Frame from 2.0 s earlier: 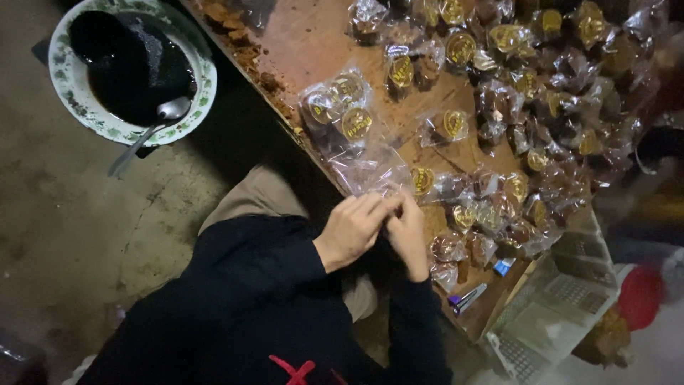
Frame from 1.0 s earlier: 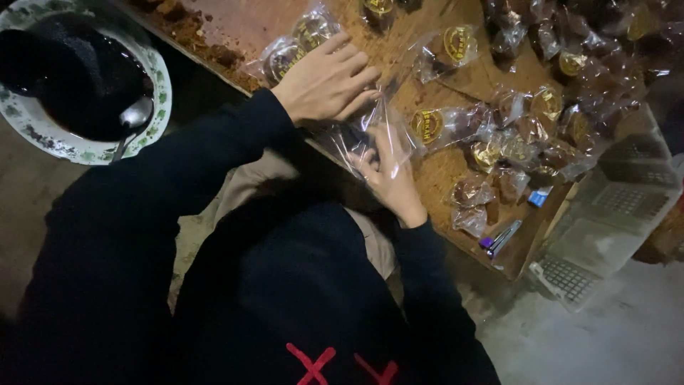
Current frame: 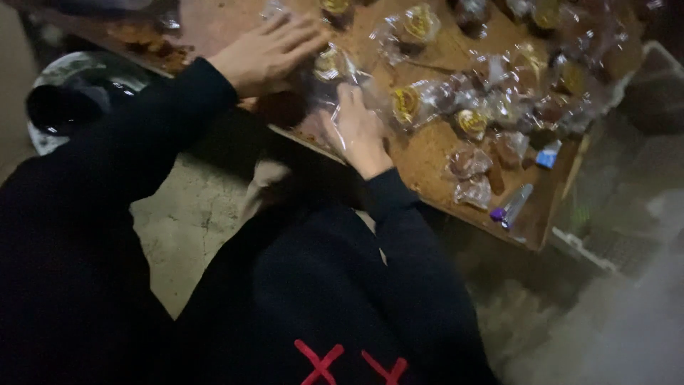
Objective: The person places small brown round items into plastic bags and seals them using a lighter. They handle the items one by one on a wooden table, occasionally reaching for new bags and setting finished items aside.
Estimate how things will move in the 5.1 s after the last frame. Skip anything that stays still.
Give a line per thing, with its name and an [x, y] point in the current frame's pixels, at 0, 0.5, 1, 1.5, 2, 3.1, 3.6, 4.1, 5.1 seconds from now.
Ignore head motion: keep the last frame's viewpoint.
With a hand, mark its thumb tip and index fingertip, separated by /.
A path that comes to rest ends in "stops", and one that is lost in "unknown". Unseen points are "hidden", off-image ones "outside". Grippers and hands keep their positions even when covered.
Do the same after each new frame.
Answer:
clear bag filled with wrapped cakes: [310, 70] [309, 87] [303, 68] [312, 17] [307, 55] [309, 63] [307, 59] [304, 64] [298, 66]
wrapped brown cake with gold label: hidden hidden hidden hidden hidden outside [474, 8] [449, 36] [443, 50]
left hand: [288, 88]/[325, 40] [352, 126]/[344, 60] [366, 140]/[375, 100] [377, 105]/[379, 83] [375, 121]/[374, 96] [369, 131]/[363, 126] [372, 135]/[364, 133] [373, 137]/[361, 138] [417, 91]/[413, 42]
right hand: [323, 115]/[339, 98] [417, 124]/[411, 104] outside outside outside outside [454, 73]/[447, 52] [474, 38]/[480, 21] [427, 66]/[452, 29]

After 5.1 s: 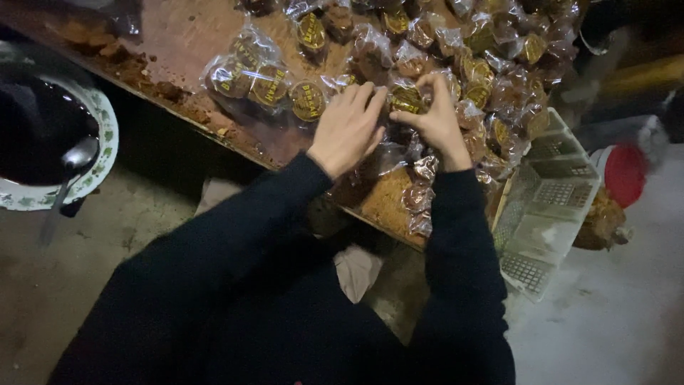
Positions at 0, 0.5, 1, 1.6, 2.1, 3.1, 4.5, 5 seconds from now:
clear bag filled with wrapped cakes: [273, 98] [273, 98] [273, 98] [273, 98] [284, 109] [283, 116] [301, 122] [344, 158]
wrapped brown cake with gold label: [405, 102] [379, 88] [364, 157] [374, 194] [377, 184] [304, 145] [307, 142] hidden
wrapped brown cake with gold label: hidden [441, 62] [431, 104] [376, 198] [378, 192] [311, 155] hidden hidden
left hand: [380, 133]/[380, 91] [383, 91]/[384, 72] [354, 140]/[356, 134] [359, 177]/[358, 143] [338, 181]/[333, 166] [345, 202]/[350, 187] [309, 125]/[315, 79] [357, 133]/[396, 103]
right hand: [391, 113]/[413, 85] [421, 88]/[444, 49] [418, 130]/[426, 109] [368, 192]/[362, 162] [374, 178]/[383, 154] [314, 157]/[330, 135] [389, 162]/[362, 131] [389, 156]/[388, 103]

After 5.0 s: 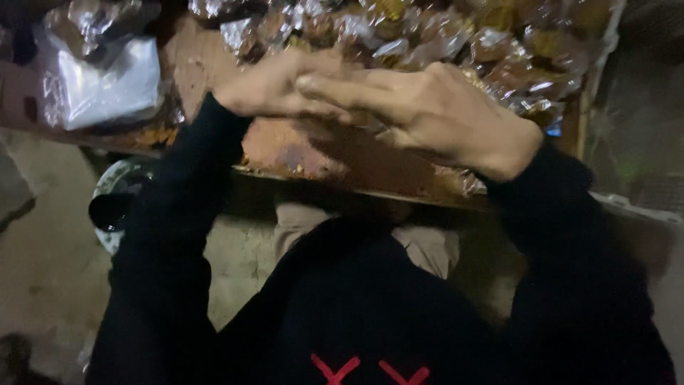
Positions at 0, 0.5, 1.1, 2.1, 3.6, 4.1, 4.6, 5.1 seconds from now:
purple and silver stapler: [527, 178] [527, 178] [527, 178] [527, 178] [535, 143] [476, 161] [469, 164] [473, 166]
clear bag filled with wrapped cakes: [347, 145] [397, 164] [392, 173] [377, 179] [418, 176] [417, 179] [420, 182] [423, 182]
left hand: [337, 117]/[362, 73] [383, 146]/[389, 147] [390, 158]/[389, 147] [380, 182]/[373, 174] [432, 173]/[427, 168] [445, 169]/[439, 165] [444, 175]/[441, 166] [448, 172]/[447, 166]
right hand: [365, 126]/[327, 81] [447, 156]/[468, 152] [386, 185]/[392, 182] [382, 163]/[386, 176] [524, 139]/[541, 86] [500, 133]/[463, 155] [537, 141]/[470, 158] [542, 158]/[472, 162]

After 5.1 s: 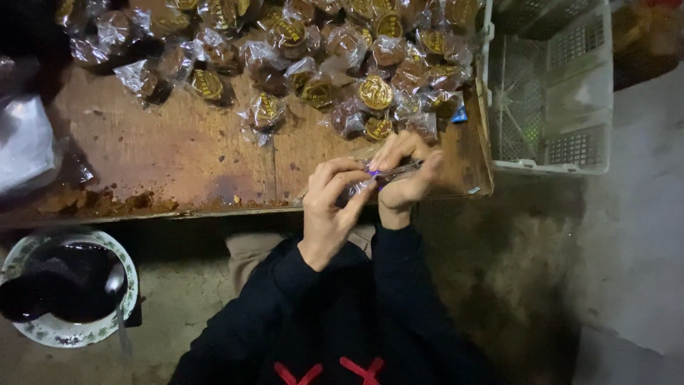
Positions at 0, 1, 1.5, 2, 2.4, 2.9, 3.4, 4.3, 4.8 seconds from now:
purple and silver stapler: [393, 172] [457, 172] [449, 171] stops
clear bag filled with wrapped cakes: [358, 192] [233, 118] [78, 78] stops
clear plastic bag: hidden hidden hidden hidden hidden hidden hidden [218, 128] [216, 151]
left hand: [374, 182]/[371, 177] [213, 103]/[205, 118] [12, 120]/outside [11, 144]/[12, 138] [25, 122]/[18, 131] [30, 106]/[13, 128] unknown
right hand: [447, 154]/[393, 167] [471, 138]/[466, 137] [462, 138]/[458, 139] [462, 139]/[458, 140] [461, 139]/[457, 141] [461, 140]/[457, 142] [465, 138]/[462, 138] outside [382, 75]/[379, 66]

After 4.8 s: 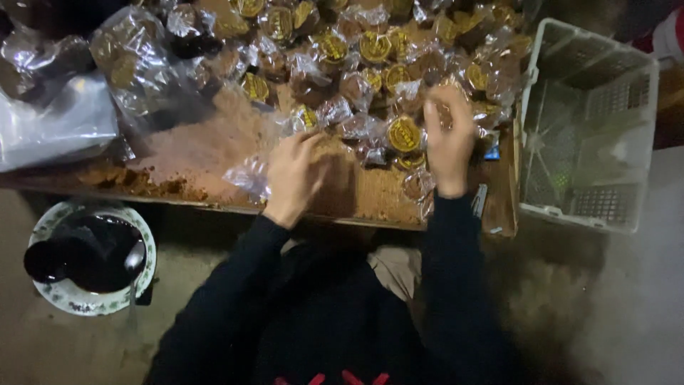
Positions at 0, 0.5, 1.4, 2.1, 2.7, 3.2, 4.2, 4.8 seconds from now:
purple and silver stapler: [479, 201] [479, 201] [479, 201] [479, 201] [479, 201] [479, 201] [465, 206] [397, 223]
wrapped brown cake with gold label: [326, 158] [360, 177] [345, 213] [349, 214] [347, 219] [342, 215] [362, 227] [370, 233]
left hand: [320, 161]/[318, 135] [365, 153]/[362, 161] [349, 199]/[346, 192] [345, 211]/[341, 213] [350, 215]/[344, 211] [348, 209]/[339, 211] [362, 218]/[356, 209] [389, 228]/[385, 226]
right hand: [427, 104]/[426, 96] [409, 196]/[417, 180] [345, 214]/[346, 211] [351, 207]/[354, 198] [354, 204]/[353, 211] [351, 214]/[352, 209] [459, 212]/[481, 193] [428, 192]/[401, 213]

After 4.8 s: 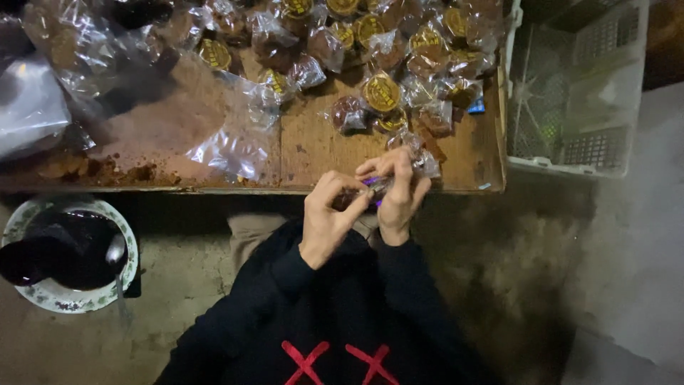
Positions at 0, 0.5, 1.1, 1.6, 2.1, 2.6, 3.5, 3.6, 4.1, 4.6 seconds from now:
purple and silver stapler: [379, 186] [399, 184] [484, 144] stops
clear plastic bag: [230, 128] [230, 128] [230, 128] [230, 128] [230, 128] [226, 124] [234, 136] [237, 142] [234, 139] [232, 136]
wrapped brown cake with gold label: [351, 199] [362, 202] [367, 153] [400, 159] [383, 160] [312, 149] [317, 133] [306, 137] [265, 129] [240, 123]
wrapped brown cake with gold label: [381, 92] [381, 92] [381, 92] [381, 90] [369, 151] hidden hidden hidden [270, 151] hidden
left hand: [370, 192]/[366, 191] [385, 198]/[380, 193] [354, 154]/[351, 153] [384, 112]/[391, 79] [376, 139]/[375, 124] [272, 155]/[257, 132] [267, 145]/[254, 150] [264, 155]/[256, 149] [249, 173]/[240, 150] [248, 179]/[236, 124]
right hand: [407, 149]/[381, 175] [441, 156]/[401, 179] [447, 144]/[451, 131] [395, 161]/[414, 133] [378, 157]/[390, 127] [301, 157]/[300, 134] [309, 141]/[303, 113] [293, 151]/[292, 126] [262, 123]/[264, 105] [252, 143]/[261, 118]

